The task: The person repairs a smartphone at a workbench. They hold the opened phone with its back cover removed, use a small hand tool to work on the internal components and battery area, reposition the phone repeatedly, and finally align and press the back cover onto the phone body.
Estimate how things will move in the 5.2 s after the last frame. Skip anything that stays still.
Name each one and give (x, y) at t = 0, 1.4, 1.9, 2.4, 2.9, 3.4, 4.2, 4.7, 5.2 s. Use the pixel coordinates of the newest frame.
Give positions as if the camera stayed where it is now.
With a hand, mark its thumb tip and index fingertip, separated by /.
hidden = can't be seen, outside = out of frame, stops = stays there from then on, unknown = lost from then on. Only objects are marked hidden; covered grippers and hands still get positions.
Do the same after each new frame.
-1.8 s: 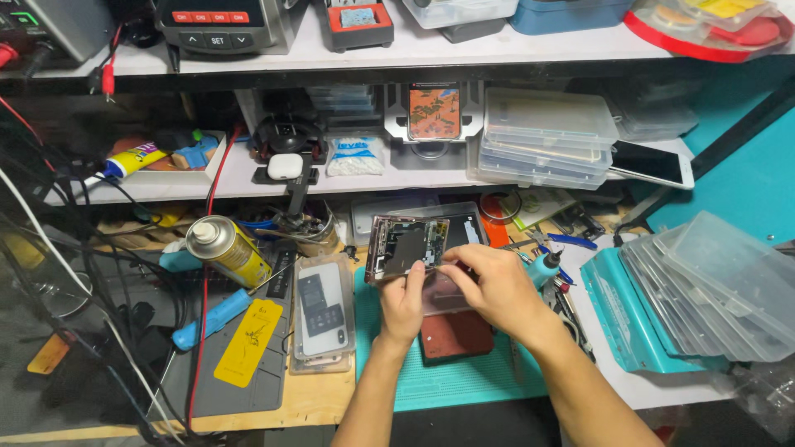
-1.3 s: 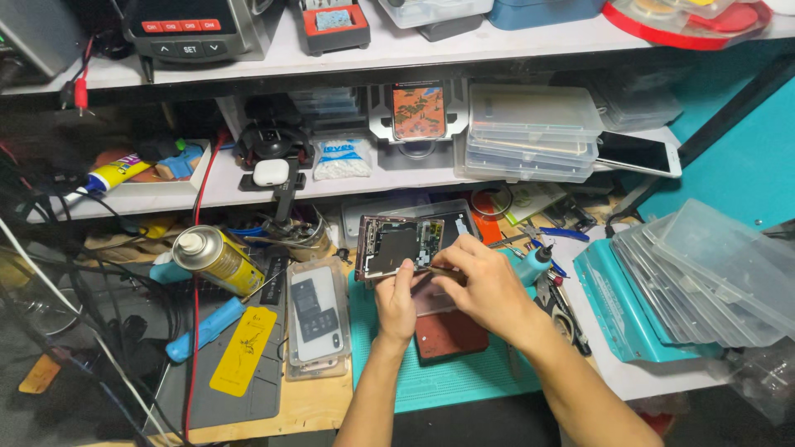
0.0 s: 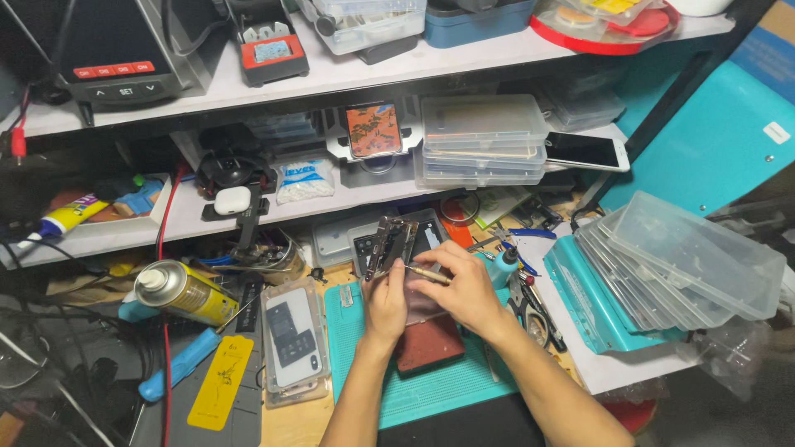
opened smartphone with exposed internals: (393, 247) (352, 247) (356, 249) (395, 247) (415, 282) (416, 284) (411, 285) (408, 283) (362, 274)
small brass-colored screwdriver: (429, 273) (463, 254) (473, 241) (467, 243) (459, 242) (462, 244) (461, 251) (456, 253) (473, 237)
left hand: (398, 263)/(408, 264) (350, 261)/(362, 247) (362, 262)/(376, 249) (324, 274)/(338, 238) (407, 269)/(417, 268) (399, 265)/(409, 275) (397, 270)/(404, 272) (398, 268)/(403, 271) (346, 266)/(352, 258)
right hand: (415, 285)/(421, 261) (470, 246)/(454, 222) (458, 237)/(443, 229) (444, 232)/(438, 226) (434, 243)/(426, 237) (433, 245)/(428, 237) (427, 261)/(428, 237) (425, 262)/(425, 233) (456, 226)/(445, 212)

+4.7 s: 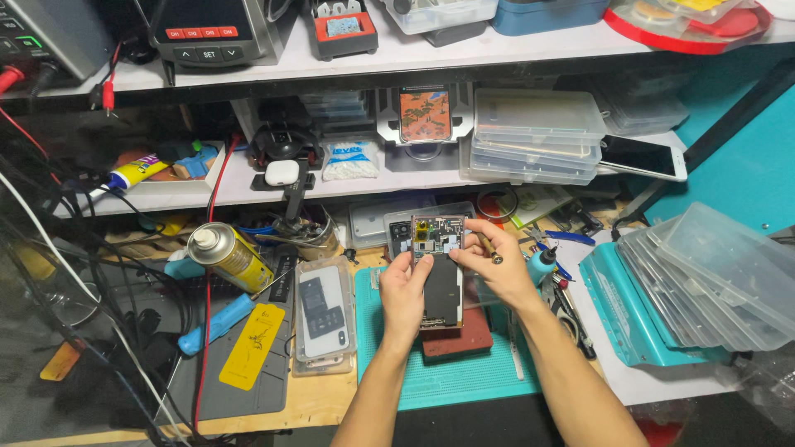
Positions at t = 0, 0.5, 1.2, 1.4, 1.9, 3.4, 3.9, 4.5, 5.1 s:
opened smartphone with exposed internals: (437, 273) (392, 259) (389, 264) (394, 265) (420, 269) (451, 271) (450, 274) (442, 285) (442, 282)
small brass-colored screwdriver: (488, 248) (508, 233) (493, 245) (490, 246) (502, 238) (475, 247) (476, 251) (443, 255) (441, 253)
left hand: (429, 256)/(433, 260) (377, 250)/(383, 242) (377, 265)/(371, 242) (380, 268)/(369, 241) (401, 261)/(400, 236) (429, 262)/(429, 234) (430, 265)/(428, 241) (428, 271)/(426, 248) (430, 266)/(432, 242)
right hand: (456, 254)/(458, 225) (492, 221)/(481, 206) (475, 256)/(479, 250) (473, 258)/(476, 254) (488, 244)/(485, 232) (462, 254)/(464, 242) (462, 259)/(465, 247) (434, 268)/(443, 227) (435, 260)/(439, 229)

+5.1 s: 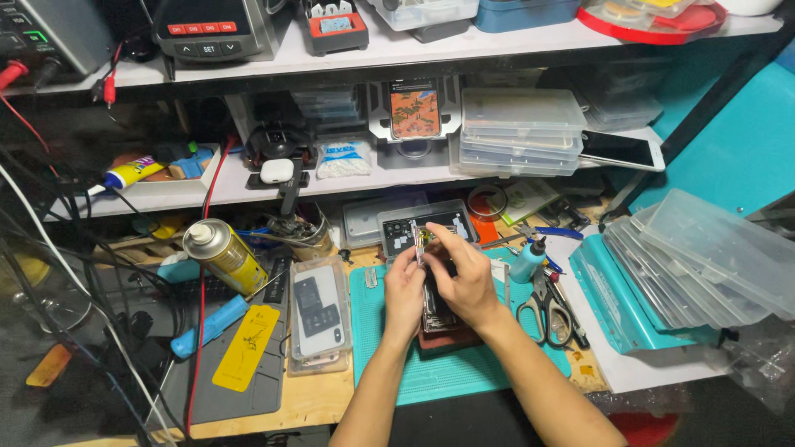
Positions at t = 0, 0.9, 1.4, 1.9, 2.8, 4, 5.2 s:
opened smartphone with exposed internals: (436, 281) (436, 275) (439, 277) (440, 277) (440, 274) (405, 258) (427, 266)
small brass-colored screwdriver: (434, 247) (428, 243) (435, 245) (434, 247) (430, 243) (489, 232) (493, 223)
left hand: (424, 265)/(425, 242) (422, 256)/(426, 236) (425, 265)/(426, 240) (426, 262)/(427, 239) (426, 257)/(426, 236) (387, 250)/(381, 231) (421, 257)/(417, 236)
right hand: (428, 255)/(431, 223) (426, 258)/(426, 221) (428, 252)/(432, 220) (429, 255)/(429, 224) (429, 254)/(427, 215) (473, 242)/(475, 233) (483, 229)/(484, 220)

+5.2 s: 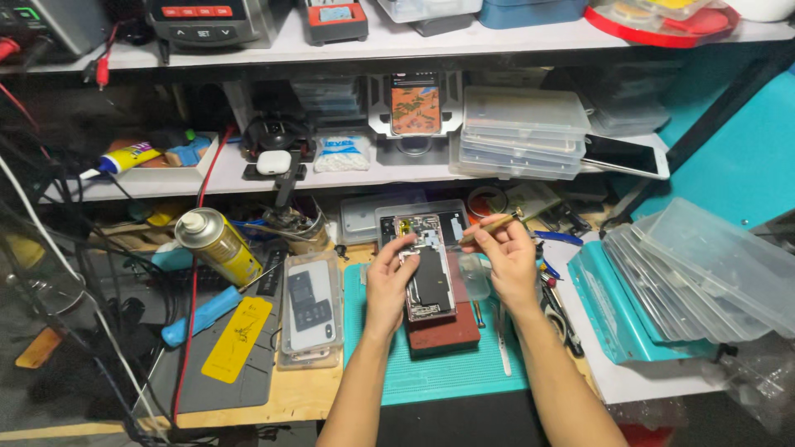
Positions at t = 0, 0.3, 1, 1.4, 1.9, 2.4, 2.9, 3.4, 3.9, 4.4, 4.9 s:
small brass-colored screwdriver: (492, 226) (477, 229) (474, 231) (474, 232) (477, 229) (465, 234) (447, 228) (450, 226) (449, 226) (446, 225) (440, 224)
left hand: (418, 257)/(415, 236) (440, 266)/(437, 248) (435, 261)/(434, 254) (434, 262)/(432, 256) (428, 263)/(426, 262) (432, 266)/(428, 265) (429, 262)/(427, 262) (427, 259)/(424, 260) (426, 258)/(423, 259) (420, 260)/(417, 260) (415, 260)/(412, 260)
right hand: (481, 232)/(483, 223) (469, 234)/(472, 223) (465, 238)/(466, 226) (462, 240)/(464, 230) (462, 239)/(486, 203) (454, 242)/(473, 205) (445, 239)/(445, 198) (442, 234)/(446, 194) (435, 228)/(443, 190) (432, 225)/(443, 196) (431, 228)/(438, 195)

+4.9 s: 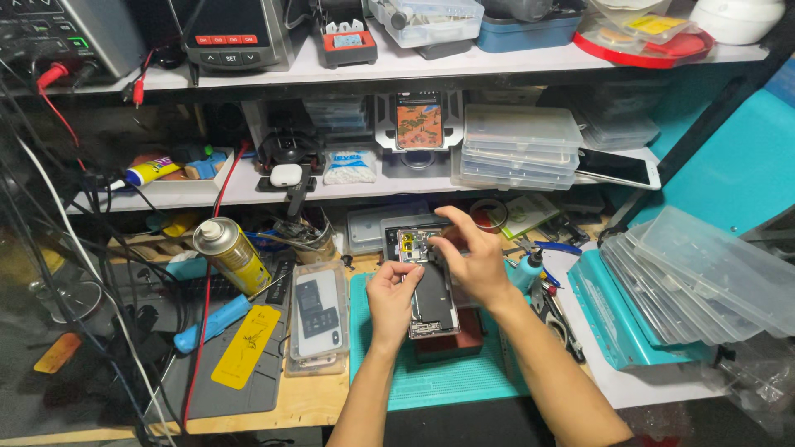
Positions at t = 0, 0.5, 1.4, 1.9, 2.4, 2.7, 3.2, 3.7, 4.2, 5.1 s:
opened smartphone with exposed internals: (429, 283) (430, 284) (430, 277) (430, 276) (435, 280) (442, 294) stops
small brass-colored screwdriver: (443, 235) (442, 237) (457, 245) (458, 246) (479, 238) (474, 234) (469, 235) (463, 239) (458, 237) (451, 232)
left hand: (419, 270)/(417, 270) (422, 272)/(419, 271) (423, 267)/(421, 264) (425, 267)/(423, 264) (427, 268)/(407, 241) (436, 274)/(432, 250) (438, 277)/(434, 252) (438, 278)/(436, 254) (434, 278)/(432, 256) (431, 275)/(426, 253)
right hand: (435, 238)/(441, 206) (437, 247)/(438, 208) (448, 257)/(466, 214) (449, 258)/(467, 216) (463, 250)/(494, 209) (465, 240)/(484, 203) (462, 241)/(479, 208) (453, 241)/(470, 209) (449, 235)/(452, 206) (438, 231)/(442, 205)

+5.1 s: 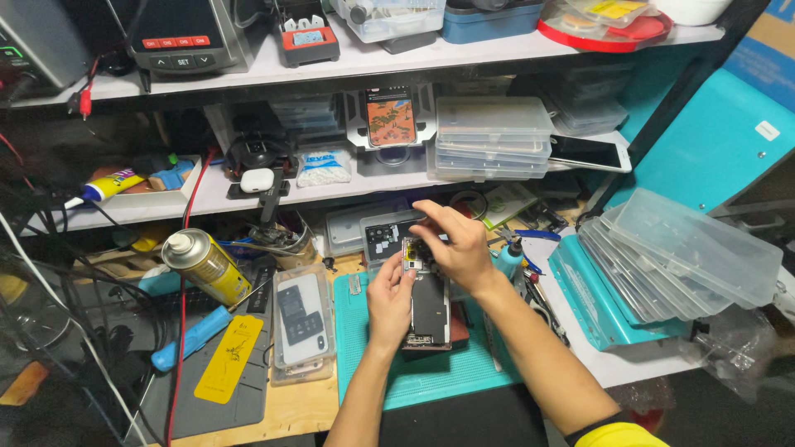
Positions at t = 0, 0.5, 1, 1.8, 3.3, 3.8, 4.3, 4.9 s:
opened smartphone with exposed internals: (426, 292) (422, 290) (421, 289) (381, 275) (408, 273) (405, 273) (406, 272) (419, 284)
small brass-colored screwdriver: (429, 227) (418, 225) (422, 225) (474, 211) (444, 236) (442, 238) (441, 239) (452, 231)
left hand: (413, 271)/(408, 250) (407, 270)/(400, 249) (406, 270)/(399, 248) (359, 264)/(350, 246) (408, 267)/(404, 260) (404, 265)/(401, 261) (406, 267)/(403, 261) (408, 272)/(381, 236)
right hand: (416, 227)/(418, 200) (415, 230)/(412, 197) (414, 232)/(419, 199) (462, 220)/(465, 209) (440, 243)/(441, 228) (438, 245)/(439, 230) (437, 246)/(440, 232) (439, 242)/(461, 201)

